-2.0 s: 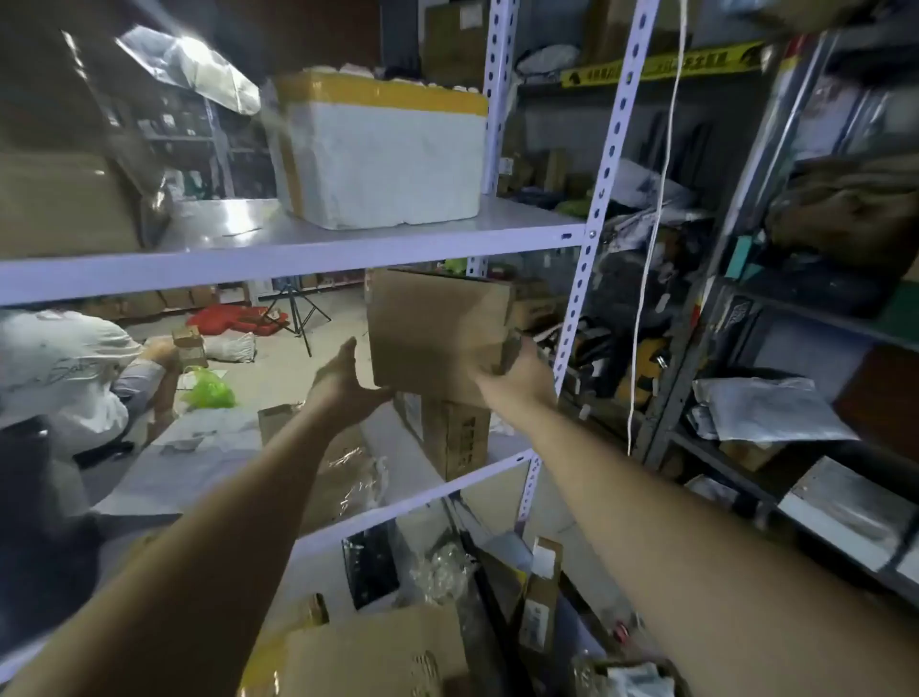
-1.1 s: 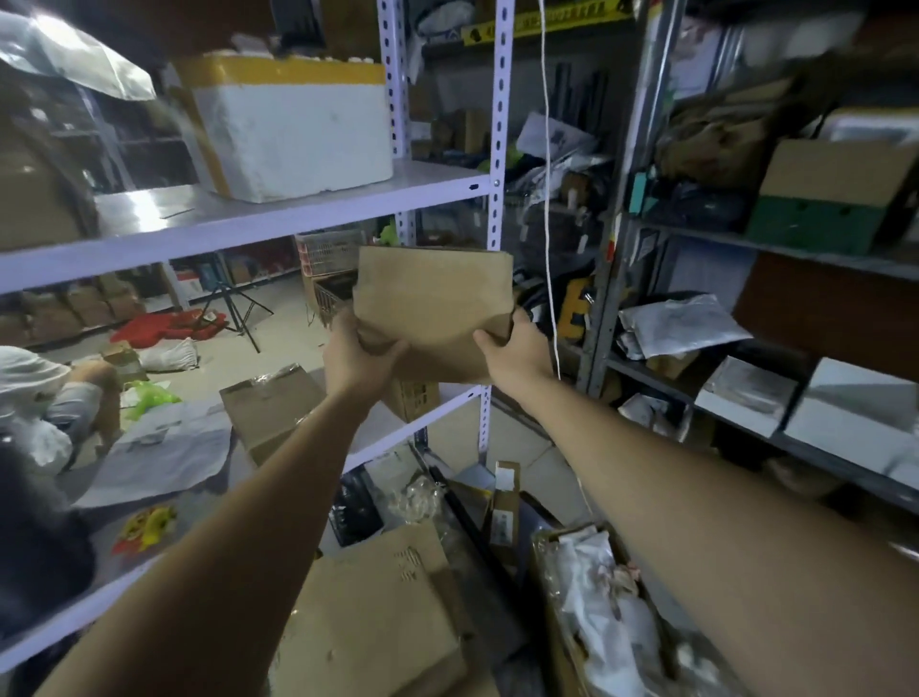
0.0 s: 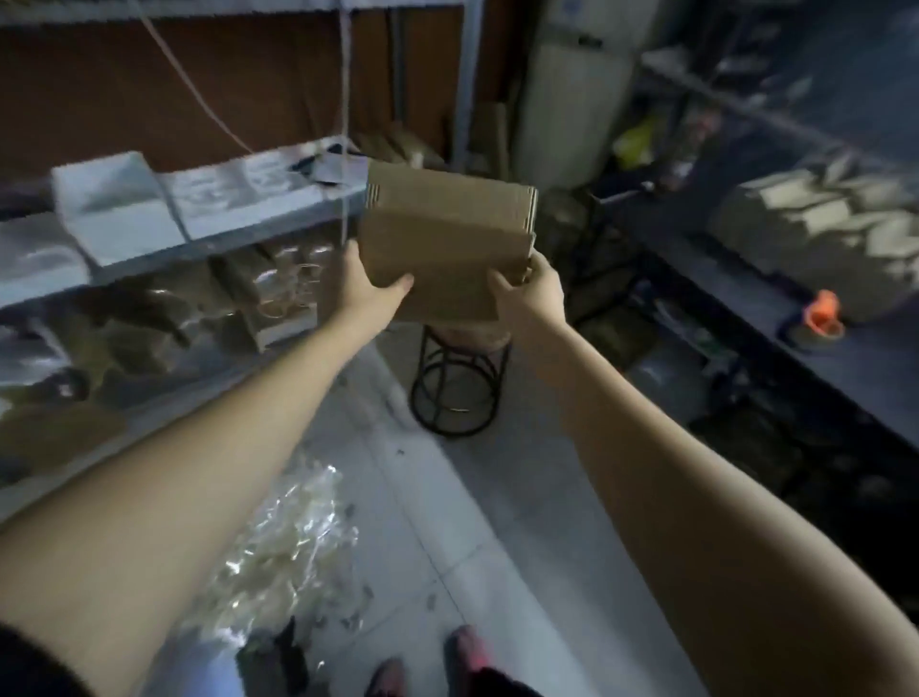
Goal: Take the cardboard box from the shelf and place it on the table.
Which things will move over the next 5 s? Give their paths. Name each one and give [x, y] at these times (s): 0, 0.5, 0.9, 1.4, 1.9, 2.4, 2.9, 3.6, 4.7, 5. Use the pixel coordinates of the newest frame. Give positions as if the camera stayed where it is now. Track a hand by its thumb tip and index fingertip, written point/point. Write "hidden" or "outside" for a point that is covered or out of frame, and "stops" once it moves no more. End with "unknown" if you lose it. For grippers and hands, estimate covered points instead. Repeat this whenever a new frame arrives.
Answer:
small brown cardboard box: [447, 244] [744, 359] [885, 371] outside outside outside [869, 202] [828, 156] [795, 188] [797, 218]
left hand: [418, 271]/[362, 248] [686, 368]/[657, 334] [814, 372]/[785, 335] [862, 337]/[840, 308] outside/[911, 290] [913, 266]/[880, 252] [815, 227]/[791, 222] [786, 174]/[753, 174] [751, 187]/[740, 189] [769, 203]/[755, 201]
right hand: [490, 274]/[502, 259] [771, 401]/[781, 379] [894, 410]/[907, 394] outside outside outside [894, 215]/[897, 212] [843, 166]/[848, 173] [811, 212]/[832, 216] [805, 237]/[825, 254]

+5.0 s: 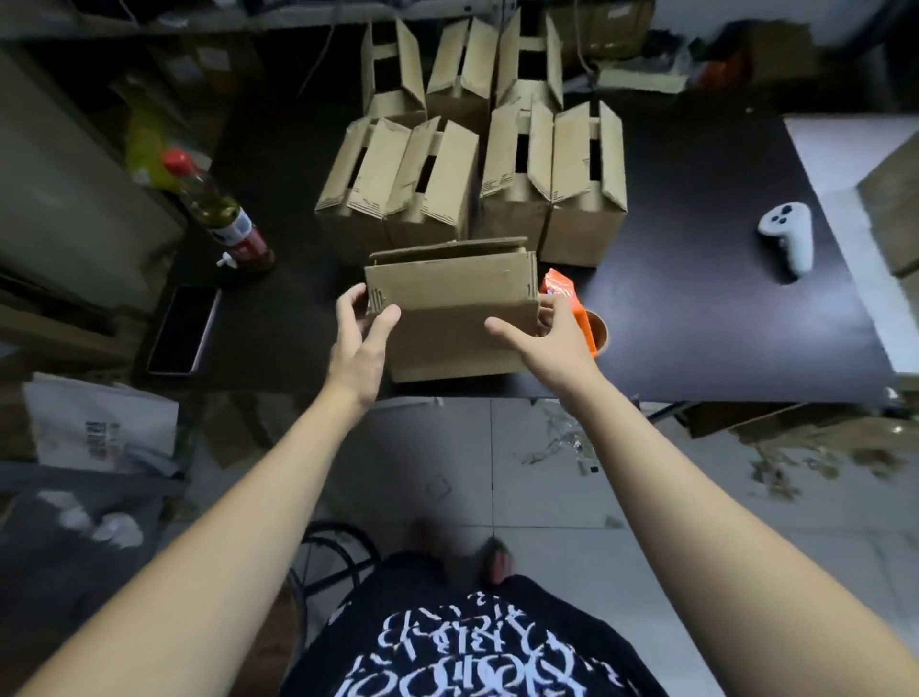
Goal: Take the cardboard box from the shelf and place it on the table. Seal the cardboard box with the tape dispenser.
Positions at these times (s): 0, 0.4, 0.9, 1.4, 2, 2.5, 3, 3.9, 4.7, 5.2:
small brown cardboard box: [452, 310] [448, 327] [441, 320] [470, 299] [574, 268] stops
orange and blue tape dispenser: [577, 312] [577, 312] [577, 312] [576, 309] [678, 251] [636, 185] [606, 186] [641, 203] [629, 188] [608, 226]
left hand: [394, 304]/[372, 285] [402, 307]/[391, 307] [407, 314]/[404, 287] [438, 296]/[427, 267] [527, 273]/[513, 243] [561, 218]/[549, 189] [577, 137]/[595, 122] [519, 79]/[524, 70] [534, 258]/[506, 197] [528, 267]/[488, 200]
right hand: [486, 321]/[524, 300] [489, 325]/[526, 317] [492, 313]/[506, 287] [554, 344]/[558, 339] [682, 263]/[701, 274] [633, 215]/[672, 194] [606, 208]/[641, 190] [633, 239]/[678, 200] [621, 204]/[652, 158] [604, 227]/[624, 201]

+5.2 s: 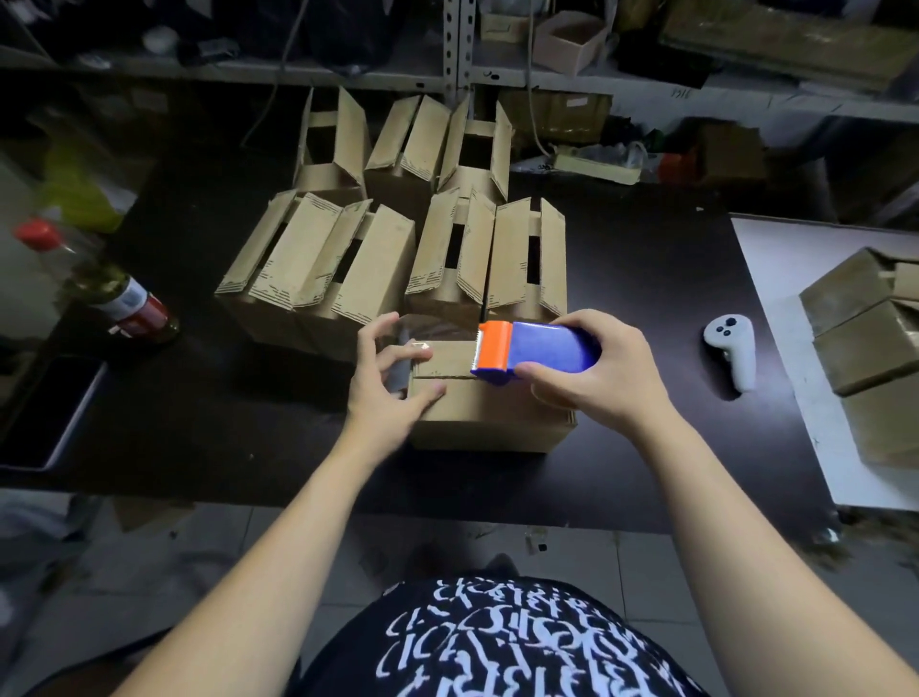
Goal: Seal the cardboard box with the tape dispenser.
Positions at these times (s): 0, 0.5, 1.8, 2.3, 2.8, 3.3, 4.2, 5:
small brown cardboard box: [488, 398] [488, 402] [501, 399] [510, 396] [516, 393] [519, 389] [528, 383] [538, 372]
orange and blue tape dispenser: [533, 352] [535, 358] [536, 361] [544, 360] [552, 358] [580, 359] [645, 379] [641, 400]
left hand: [444, 388]/[398, 314] [353, 345]/[357, 342] [460, 399]/[455, 345] [472, 407]/[455, 356] [474, 406]/[476, 349] [474, 404]/[476, 350] [476, 400]/[479, 344] [568, 372]/[563, 362]
right hand: [518, 369]/[547, 333] [520, 377]/[547, 336] [527, 364]/[541, 329] [535, 363]/[548, 328] [545, 364]/[558, 330] [574, 365]/[587, 338] [645, 391]/[656, 374] [639, 405]/[643, 391]

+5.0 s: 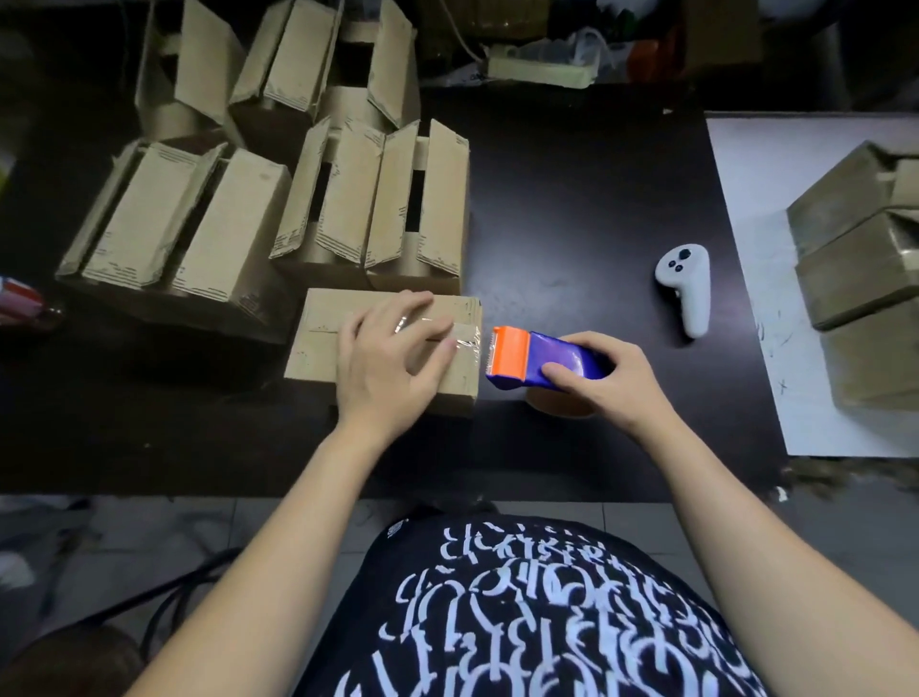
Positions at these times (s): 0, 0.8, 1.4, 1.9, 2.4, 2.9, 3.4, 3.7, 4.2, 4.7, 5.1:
small brown cardboard box: [388, 349] [391, 341] [389, 344] [387, 346] [401, 375] [401, 395] [441, 414] [459, 424] [461, 417] [461, 450] [461, 450]
orange and blue tape dispenser: [547, 364] [556, 372] [537, 372] [562, 336] [528, 326] [477, 328] [497, 347] [549, 365] [559, 396] [547, 383] [514, 401]
left hand: [449, 339]/[448, 327] [452, 341]/[448, 328] [455, 348]/[448, 324] [435, 355]/[432, 308] [384, 394]/[397, 337] [412, 404]/[392, 349] [440, 430]/[427, 370] [460, 402]/[443, 372] [484, 344]/[482, 300] [471, 302]/[483, 294] [458, 348]/[480, 356]
right hand: [542, 370]/[552, 352] [565, 380]/[593, 395] [530, 365]/[577, 385] [561, 329]/[596, 373] [515, 336]/[537, 376] [453, 355]/[507, 388] [475, 376]/[520, 421] [530, 388]/[569, 435] [546, 418]/[573, 445] [531, 406]/[580, 437] [494, 440]/[562, 447]

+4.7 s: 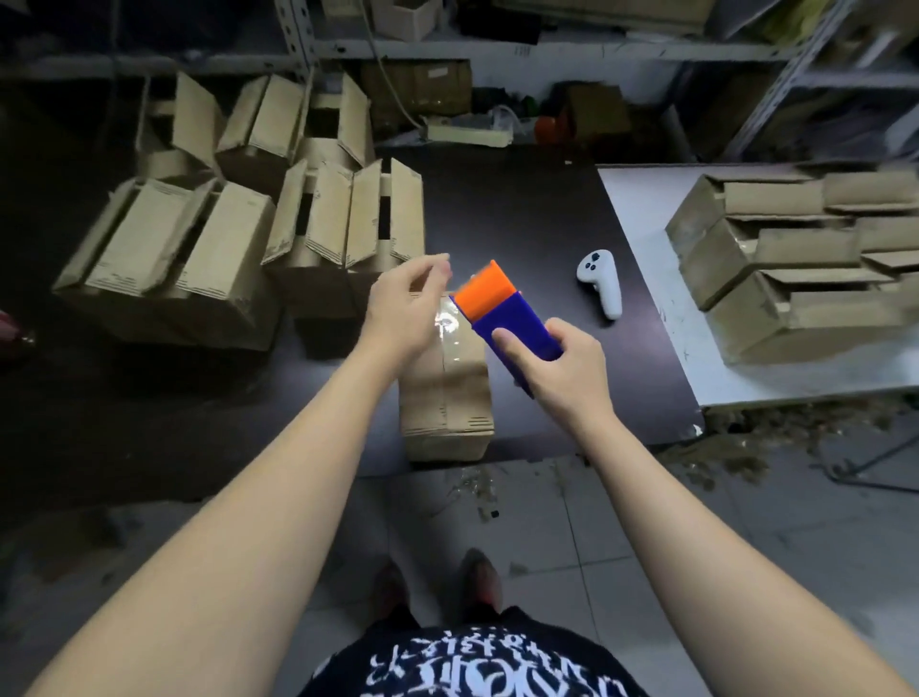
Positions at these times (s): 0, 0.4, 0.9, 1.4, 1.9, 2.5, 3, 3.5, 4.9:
orange and blue tape dispenser: [504, 319] [463, 332] [466, 319] [515, 364] [530, 346] [554, 365] [527, 374] [495, 445] [495, 445]
short strip of clear tape: hidden hidden hidden [459, 273] [464, 266] [542, 270] [457, 305] [445, 354] [444, 435]
left hand: [442, 265]/[449, 265] [438, 283]/[455, 291] [433, 267]/[441, 271] [416, 226]/[422, 226] [427, 231]/[435, 236] [503, 275]/[507, 281] [448, 315]/[452, 307] [410, 316]/[416, 332] [390, 420]/[398, 434]
right hand: [495, 331]/[534, 361] [471, 346]/[521, 364] [476, 347]/[521, 366] [512, 376]/[547, 399] [525, 353]/[558, 392] [553, 332]/[565, 379] [526, 382]/[539, 375] [470, 380]/[470, 382] [488, 425]/[492, 428]

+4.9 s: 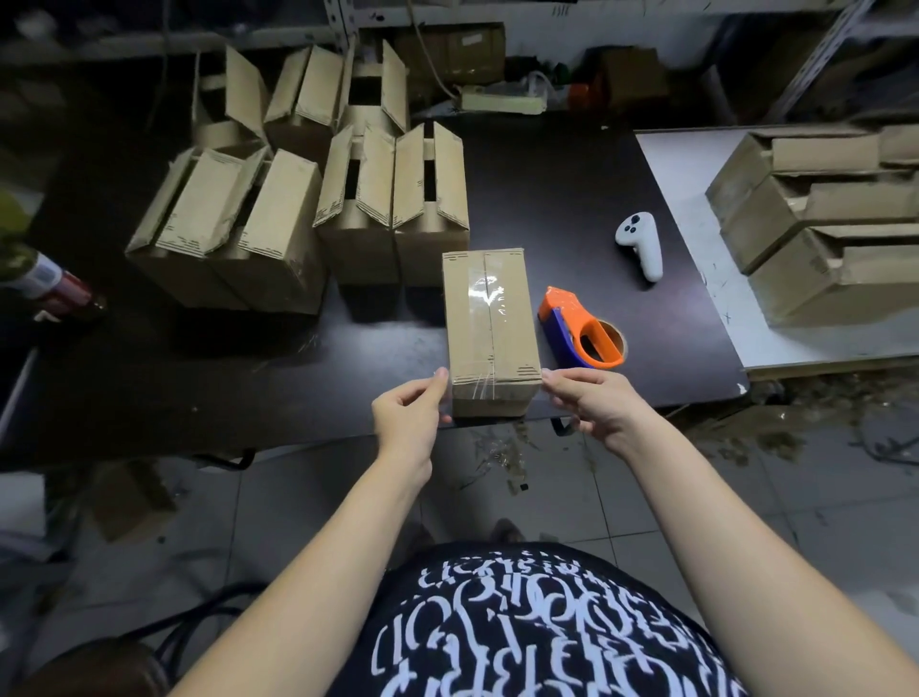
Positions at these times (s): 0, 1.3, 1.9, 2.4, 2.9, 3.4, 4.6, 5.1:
small brown cardboard box: [491, 331] [491, 331] [491, 331] [494, 326] [508, 322] [482, 342] [518, 323] [529, 324]
orange and blue tape dispenser: [580, 331] [580, 331] [580, 331] [580, 331] [580, 331] [580, 331] [608, 346] [690, 278]
short strip of clear tape: [494, 384] [501, 384] [500, 381] [512, 377] [545, 364] [554, 327] hidden hidden
left hand: [442, 370]/[450, 383] [457, 381]/[459, 383] [469, 387]/[450, 392] [483, 387]/[474, 380] [467, 289]/[437, 247] [443, 302]/[405, 276] [504, 333]/[471, 337] [557, 252]/[555, 217]
right hand: [537, 375]/[540, 379] [537, 390]/[536, 385] [528, 388]/[539, 383] [545, 384]/[547, 364] [571, 362]/[580, 368] [535, 365]/[556, 333] [581, 371]/[602, 369] [593, 333]/[614, 330]

